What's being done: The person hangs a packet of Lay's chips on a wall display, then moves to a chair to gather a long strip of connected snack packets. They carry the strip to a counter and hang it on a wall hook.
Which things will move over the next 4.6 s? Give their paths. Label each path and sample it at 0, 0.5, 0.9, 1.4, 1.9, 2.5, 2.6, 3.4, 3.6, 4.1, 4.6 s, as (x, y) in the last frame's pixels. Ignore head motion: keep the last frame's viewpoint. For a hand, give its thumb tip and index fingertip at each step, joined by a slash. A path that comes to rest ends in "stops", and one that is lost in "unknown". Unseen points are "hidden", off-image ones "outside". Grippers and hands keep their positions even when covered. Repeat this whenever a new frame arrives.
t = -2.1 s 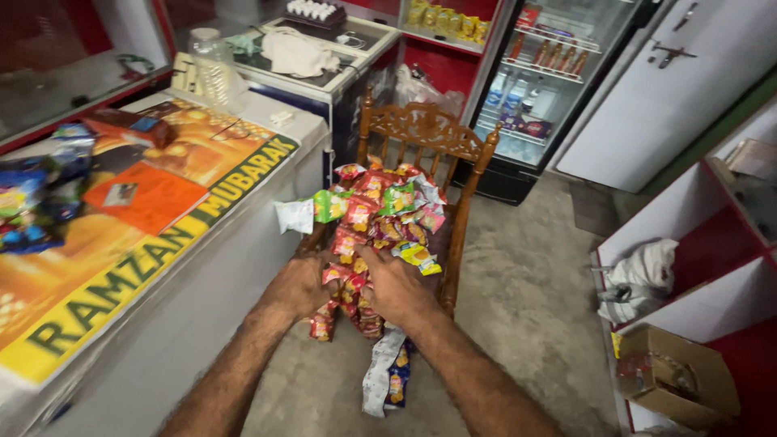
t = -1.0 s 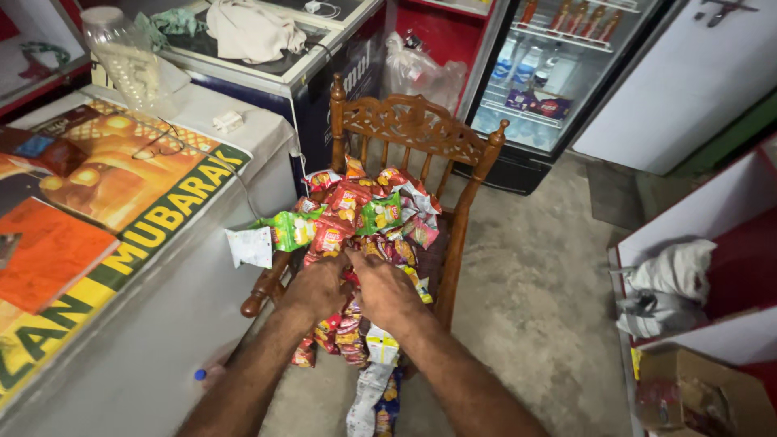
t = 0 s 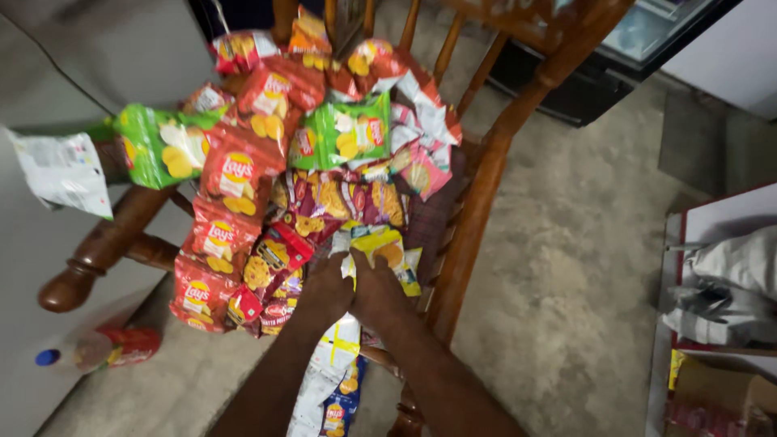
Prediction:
strip of yellow Morano snack packets: (345, 328) (347, 312) (346, 301) (343, 299) (298, 392) hidden hidden hidden hidden hidden hidden
left hand: (348, 279)/(343, 252) (355, 278)/(352, 270) (355, 269)/(348, 267) (357, 234)/(353, 208) (361, 149)/(346, 124) unknown
right hand: (347, 295)/(356, 246) (359, 277)/(383, 241) (350, 272)/(387, 260) (384, 207)/(384, 196) (452, 113)/(449, 71) unknown

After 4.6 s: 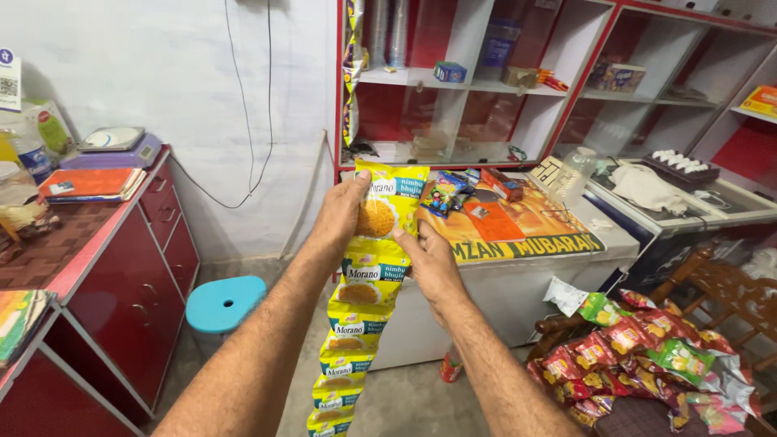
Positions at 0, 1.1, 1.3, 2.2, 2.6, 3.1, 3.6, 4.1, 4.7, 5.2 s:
strip of yellow Morano snack packets: (367, 289) (327, 276) (309, 269) (202, 165) (171, 135) (145, 99) (146, 114) (175, 126) (202, 148) (183, 173)
left hand: (363, 173)/(381, 190) (316, 187)/(334, 187) (311, 194)/(321, 191) (184, 81)/(175, 89) (121, 41)/(126, 51) (133, 34)/(123, 22) (111, 35)/(130, 49) (148, 45)/(157, 70) (176, 70)/(177, 84) (165, 103)/(169, 117)
right hand: (397, 230)/(391, 225) (351, 191)/(344, 187) (328, 175)/(324, 174) (210, 100)/(210, 116) (157, 41)/(151, 53) (136, 29)/(159, 52) (128, 42)/(142, 49) (161, 50)/(175, 61) (186, 72)/(197, 82) (175, 116)/(178, 115)

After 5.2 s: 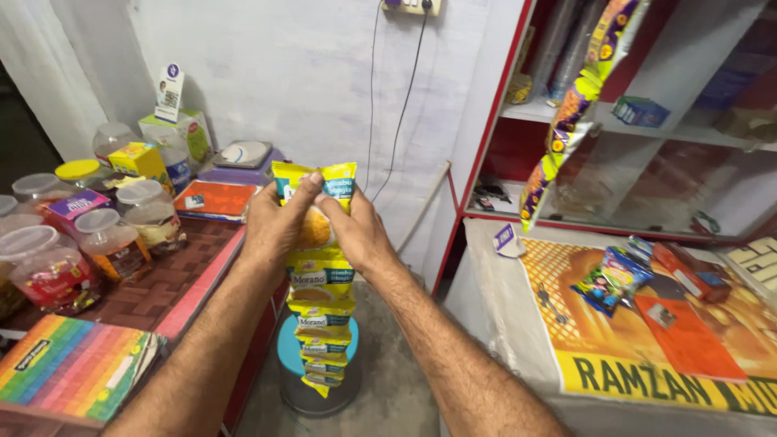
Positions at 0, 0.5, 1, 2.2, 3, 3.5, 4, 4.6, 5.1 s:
strip of yellow Morano snack packets: (318, 273) (335, 340) outside hidden hidden hidden hidden hidden hidden
left hand: (314, 181)/(313, 192) (338, 234)/(326, 227) (132, 424)/(132, 403) unknown
right hand: (323, 199)/(324, 189) (319, 245)/(328, 219) outside/(131, 434) unknown

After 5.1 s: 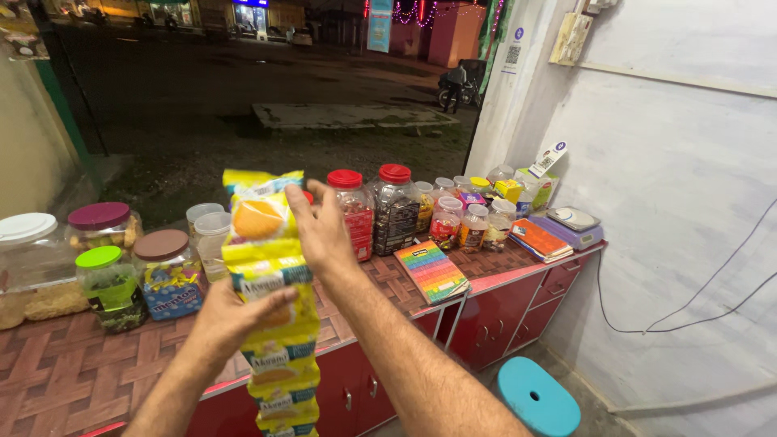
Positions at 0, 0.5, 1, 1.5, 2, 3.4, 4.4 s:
strip of yellow Morano snack packets: (276, 303) (246, 308) (251, 334) (269, 314) (260, 324) (250, 312) (219, 309)
left hand: (292, 291)/(288, 278) (227, 200)/(212, 209) (170, 226)/(240, 240) (281, 315)/(287, 302) (253, 237)/(255, 234) (246, 320)/(254, 301) (199, 213)/(196, 213)
right hand: (291, 187)/(310, 186) (238, 326)/(243, 298) (239, 293)/(240, 274) (264, 219)/(268, 205) (287, 239)/(262, 245) (232, 217)/(236, 202) (210, 324)/(220, 290)

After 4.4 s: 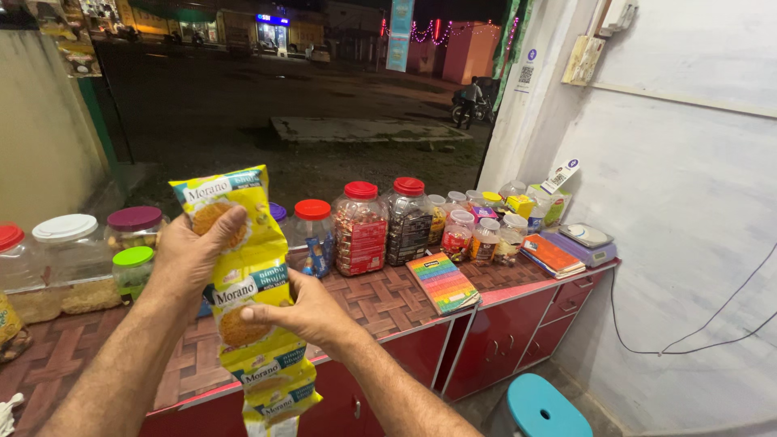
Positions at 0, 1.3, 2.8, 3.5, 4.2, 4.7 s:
strip of yellow Morano snack packets: (250, 303) (291, 323) (265, 345) (275, 335) (238, 363) (260, 359)
left hand: (238, 215)/(233, 216) (296, 328)/(302, 312) (239, 270)/(251, 263) (207, 271)/(218, 314) (241, 287)/(233, 269) (243, 326)/(254, 309)
right hand: (245, 316)/(250, 287) (301, 228)/(304, 223) (283, 285)/(274, 307) (266, 300)/(272, 266) (271, 306)/(249, 326) (290, 293)/(311, 274)

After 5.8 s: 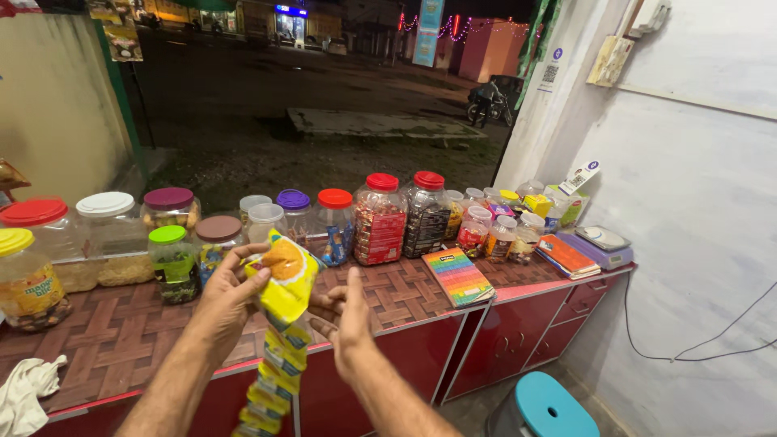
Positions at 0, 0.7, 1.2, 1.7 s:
strip of yellow Morano snack packets: (283, 328) (356, 353) hidden hidden
left hand: (268, 271)/(267, 248) (262, 261)/(295, 258) (325, 332)/(331, 324) (421, 425)/(422, 412)
right hand: (357, 270)/(330, 292) (256, 301)/(247, 284) (345, 360)/(343, 348) outside/(428, 413)

